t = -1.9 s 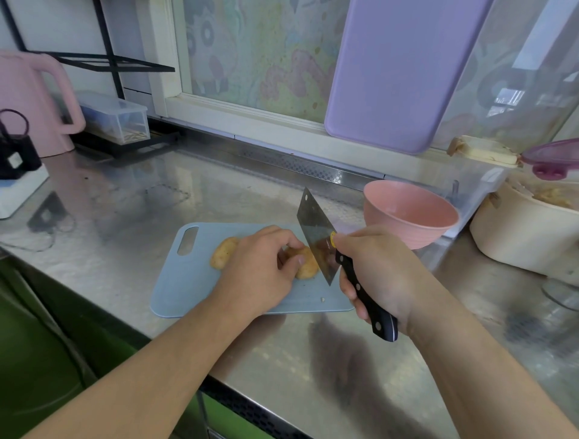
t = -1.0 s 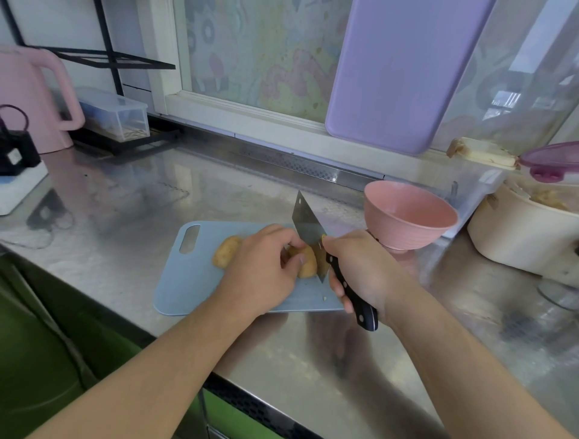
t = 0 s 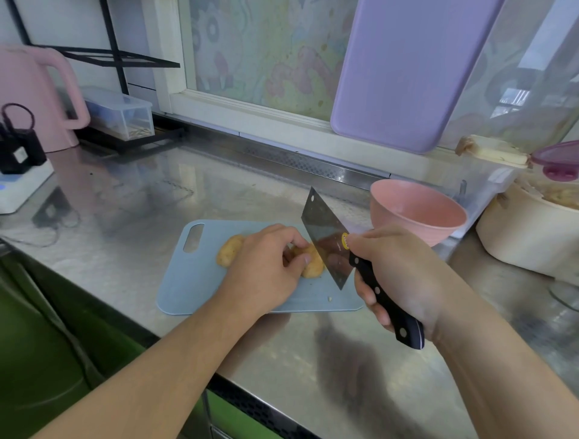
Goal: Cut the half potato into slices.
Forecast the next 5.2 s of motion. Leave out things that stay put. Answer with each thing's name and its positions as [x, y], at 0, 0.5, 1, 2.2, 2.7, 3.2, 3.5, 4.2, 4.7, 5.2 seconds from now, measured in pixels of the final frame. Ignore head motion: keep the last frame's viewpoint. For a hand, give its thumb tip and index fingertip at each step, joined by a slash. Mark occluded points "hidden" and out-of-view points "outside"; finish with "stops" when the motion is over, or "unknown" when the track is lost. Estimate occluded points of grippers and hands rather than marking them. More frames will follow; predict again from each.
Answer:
black-handled cleaver: [339, 249] [338, 251] [324, 252] [333, 247] [328, 255] [319, 255] [321, 253] [333, 245] [325, 246] [322, 247]
right hand: [353, 242]/[352, 270] [353, 243]/[353, 272] [338, 248]/[336, 271] [349, 239]/[346, 267] [342, 243]/[346, 271] [327, 251]/[332, 272] [338, 254]/[337, 277] [347, 237]/[349, 267] [340, 242]/[337, 270] [337, 243]/[333, 267]

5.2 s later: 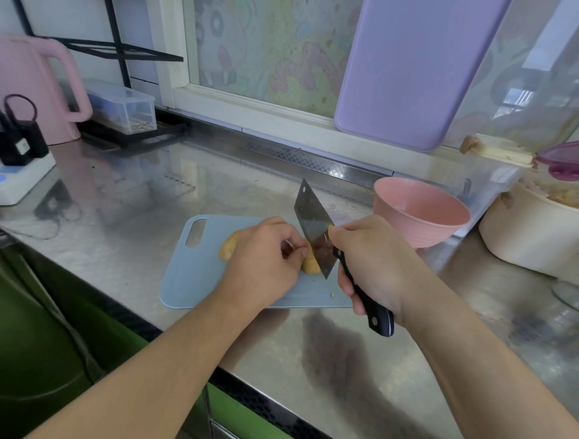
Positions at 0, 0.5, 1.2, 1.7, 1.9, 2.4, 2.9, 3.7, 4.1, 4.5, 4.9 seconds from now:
black-handled cleaver: [326, 243] [322, 242] [323, 256] [327, 245] [330, 243] [325, 242] [324, 242] [322, 245] [324, 255] [326, 261] [317, 249]
right hand: [341, 239]/[336, 263] [336, 237]/[331, 262] [338, 246]/[346, 271] [340, 238]/[344, 262] [345, 234]/[348, 258] [341, 234]/[342, 259] [342, 234]/[343, 258] [339, 238]/[344, 262] [342, 246]/[349, 270] [342, 250]/[349, 274] [333, 244]/[335, 265]

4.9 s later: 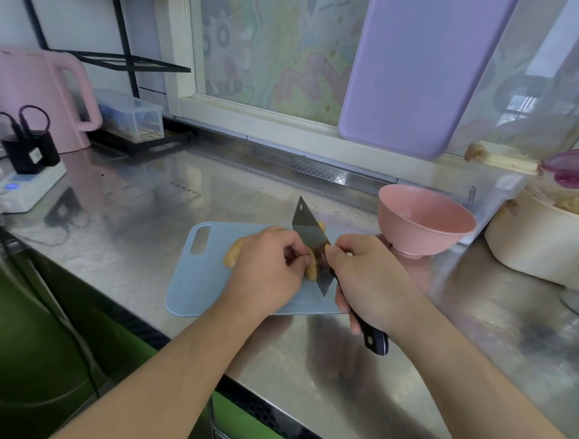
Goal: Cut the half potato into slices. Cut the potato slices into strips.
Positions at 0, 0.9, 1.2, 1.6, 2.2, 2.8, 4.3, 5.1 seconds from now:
black-handled cleaver: [322, 257] [327, 250] [326, 250] [324, 250] [321, 256] [324, 266] [336, 267] [347, 254]
yellow potato half: [310, 266] [310, 269] [310, 269] [310, 269] [308, 270] [308, 269] [320, 260] [320, 260]
left hand: [305, 258]/[306, 263] [301, 257]/[303, 263] [301, 256]/[303, 260] [302, 257]/[303, 261] [302, 258]/[304, 262] [303, 260]/[305, 264] [345, 207]/[333, 226] [368, 171]/[356, 205]
right hand: [338, 252]/[341, 273] [342, 241]/[344, 268] [343, 243]/[348, 268] [340, 242]/[345, 268] [340, 253]/[342, 277] [342, 259]/[345, 283] [346, 258]/[345, 273] [361, 250]/[361, 262]

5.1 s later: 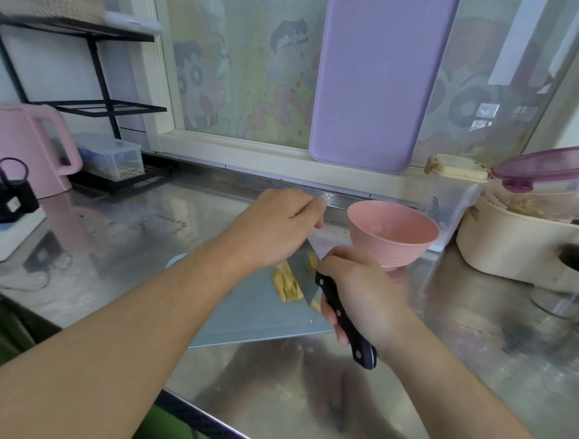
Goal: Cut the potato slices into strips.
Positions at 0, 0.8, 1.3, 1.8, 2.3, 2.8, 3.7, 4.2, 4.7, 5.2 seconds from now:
black-handled cleaver: [310, 275] [325, 266] [343, 253] [346, 249] [346, 251] [348, 252] [351, 249] [351, 250] [341, 260] [339, 261]
yellow potato half: [287, 282] [294, 283] [293, 273] [294, 268] [305, 272] [306, 275] [306, 290] [303, 277] [297, 280] [295, 280]
left hand: [323, 195]/[318, 227] [288, 270]/[296, 263] [306, 276]/[292, 259] [297, 266]/[290, 254] [305, 265]/[310, 253] [312, 279]/[318, 268] [319, 296]/[320, 297] [309, 276]/[301, 264] [288, 283]/[289, 266] [272, 262]/[270, 254]
right hand: [324, 270]/[324, 282] [339, 267]/[361, 291] [357, 253]/[375, 274] [358, 253]/[377, 279] [356, 256]/[371, 279] [357, 256]/[369, 282] [359, 254]/[373, 283] [357, 254]/[372, 283] [347, 264]/[357, 289] [345, 265]/[347, 284]

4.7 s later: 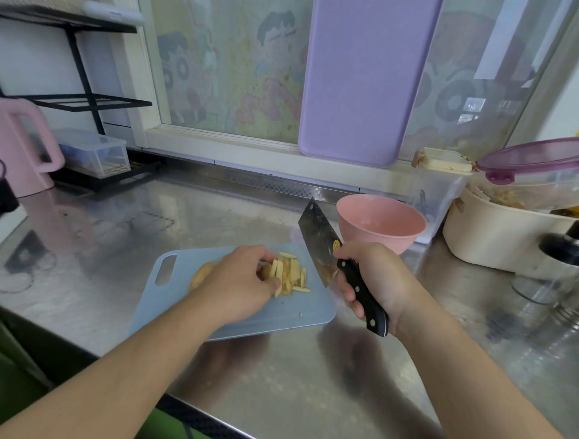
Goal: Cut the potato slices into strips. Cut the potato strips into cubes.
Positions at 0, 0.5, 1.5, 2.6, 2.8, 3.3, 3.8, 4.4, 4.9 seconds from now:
black-handled cleaver: [329, 253] [328, 254] [328, 253] [329, 254] [330, 253] [324, 260] [317, 267] [319, 264] [321, 263]
left hand: [278, 277]/[279, 260] [262, 257]/[259, 249] [270, 246]/[281, 234] [312, 273]/[288, 257] [305, 275]/[292, 260] [282, 287]/[292, 257] [300, 274]/[291, 255] [288, 278]/[291, 265] [300, 280]/[297, 257]
right hand: [336, 257]/[345, 281] [334, 258]/[336, 277] [336, 259]/[343, 283] [337, 258]/[341, 283] [337, 259]/[340, 279] [332, 269]/[339, 279] [327, 272]/[331, 285] [330, 272]/[337, 280] [330, 269]/[339, 284]

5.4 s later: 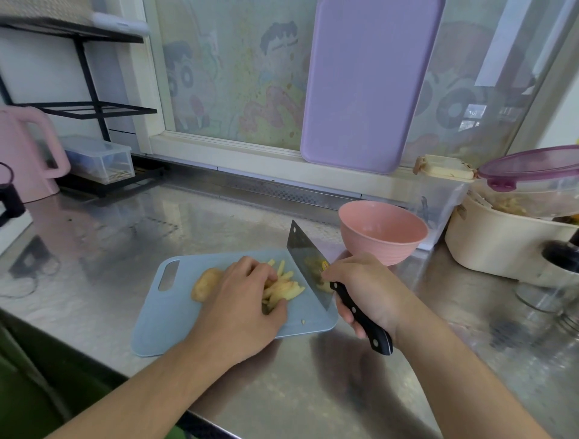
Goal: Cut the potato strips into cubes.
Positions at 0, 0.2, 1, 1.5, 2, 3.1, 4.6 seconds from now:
left hand: [286, 295]/[280, 275] [288, 296]/[277, 270] [285, 301]/[276, 270] [292, 292]/[278, 269] [295, 294]/[296, 270] [297, 290]/[293, 271] [298, 289]/[295, 271]

